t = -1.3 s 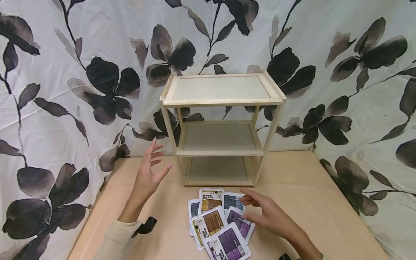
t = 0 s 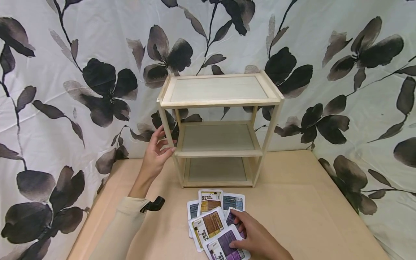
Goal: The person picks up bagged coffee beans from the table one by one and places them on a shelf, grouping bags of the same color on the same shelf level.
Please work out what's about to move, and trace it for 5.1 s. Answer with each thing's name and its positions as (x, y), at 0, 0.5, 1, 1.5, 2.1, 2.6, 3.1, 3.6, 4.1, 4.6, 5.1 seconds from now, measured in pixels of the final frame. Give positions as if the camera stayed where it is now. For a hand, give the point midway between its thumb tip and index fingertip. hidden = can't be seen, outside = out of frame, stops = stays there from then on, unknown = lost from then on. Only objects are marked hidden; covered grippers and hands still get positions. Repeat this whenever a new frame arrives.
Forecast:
purple and white coffee bag: (226, 247) (225, 247) (227, 238) (227, 232) (230, 233) (230, 234) (232, 223) (235, 207) (236, 191) (237, 174) (236, 158)
right hand: (234, 228) (233, 232) (237, 229) (236, 226) (235, 226) (236, 227) (239, 217) (244, 201) (247, 185) (249, 169) (250, 152)

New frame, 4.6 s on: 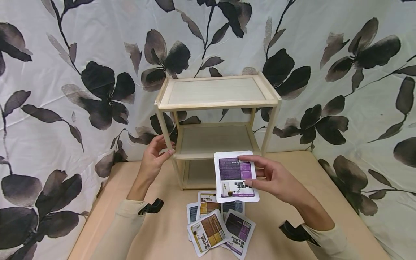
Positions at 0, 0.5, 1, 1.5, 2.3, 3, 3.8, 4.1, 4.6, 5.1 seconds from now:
purple and white coffee bag: (236, 176) (234, 160) (230, 145) (225, 132) (219, 112) (211, 95) (204, 84) (201, 83) (200, 86) (197, 90)
right hand: (248, 171) (248, 155) (245, 139) (240, 126) (235, 105) (226, 89) (219, 79) (216, 78) stops

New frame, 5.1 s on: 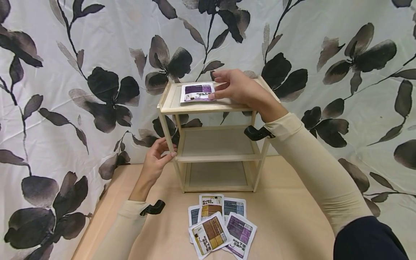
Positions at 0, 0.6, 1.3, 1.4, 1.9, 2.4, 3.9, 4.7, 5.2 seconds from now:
right hand: (216, 84) (226, 93) (231, 139) (233, 144) (238, 161) (240, 174) (249, 208) (251, 221) (249, 215)

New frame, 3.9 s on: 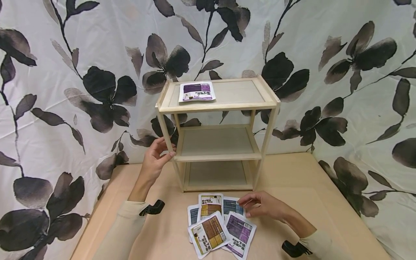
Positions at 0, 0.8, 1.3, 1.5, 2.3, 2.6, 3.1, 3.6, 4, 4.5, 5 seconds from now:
purple and white coffee bag: (238, 235) (239, 235) (239, 234) (240, 230) (241, 226) (241, 227) (243, 225) (246, 214) (246, 207) (245, 198) (246, 182)
right hand: (248, 210) (250, 223) (248, 217) (249, 216) (249, 219) (248, 223) (249, 221) (253, 209) (254, 201) (253, 191) (256, 176)

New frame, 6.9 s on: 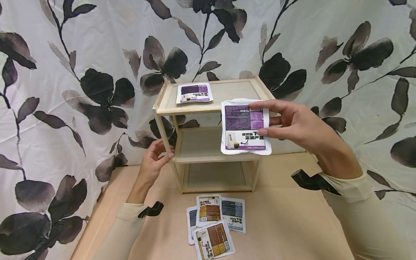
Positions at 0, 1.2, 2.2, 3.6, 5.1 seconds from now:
purple and white coffee bag: (246, 127) (243, 90) (236, 87) (234, 91) (234, 91)
right hand: (261, 120) (260, 87) (252, 80) (253, 119) (229, 195)

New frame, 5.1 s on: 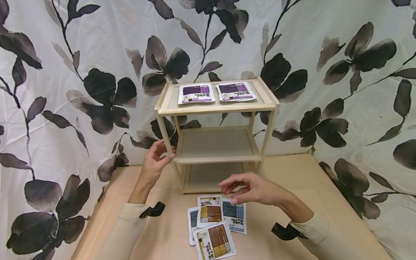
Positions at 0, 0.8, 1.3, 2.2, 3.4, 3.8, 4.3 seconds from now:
yellow-brown and white coffee bag: (215, 242) (215, 242) (215, 242) (215, 244) (217, 234) (218, 233) (222, 236)
right hand: (231, 194) (228, 213) (228, 224) (230, 236) (223, 224) stops

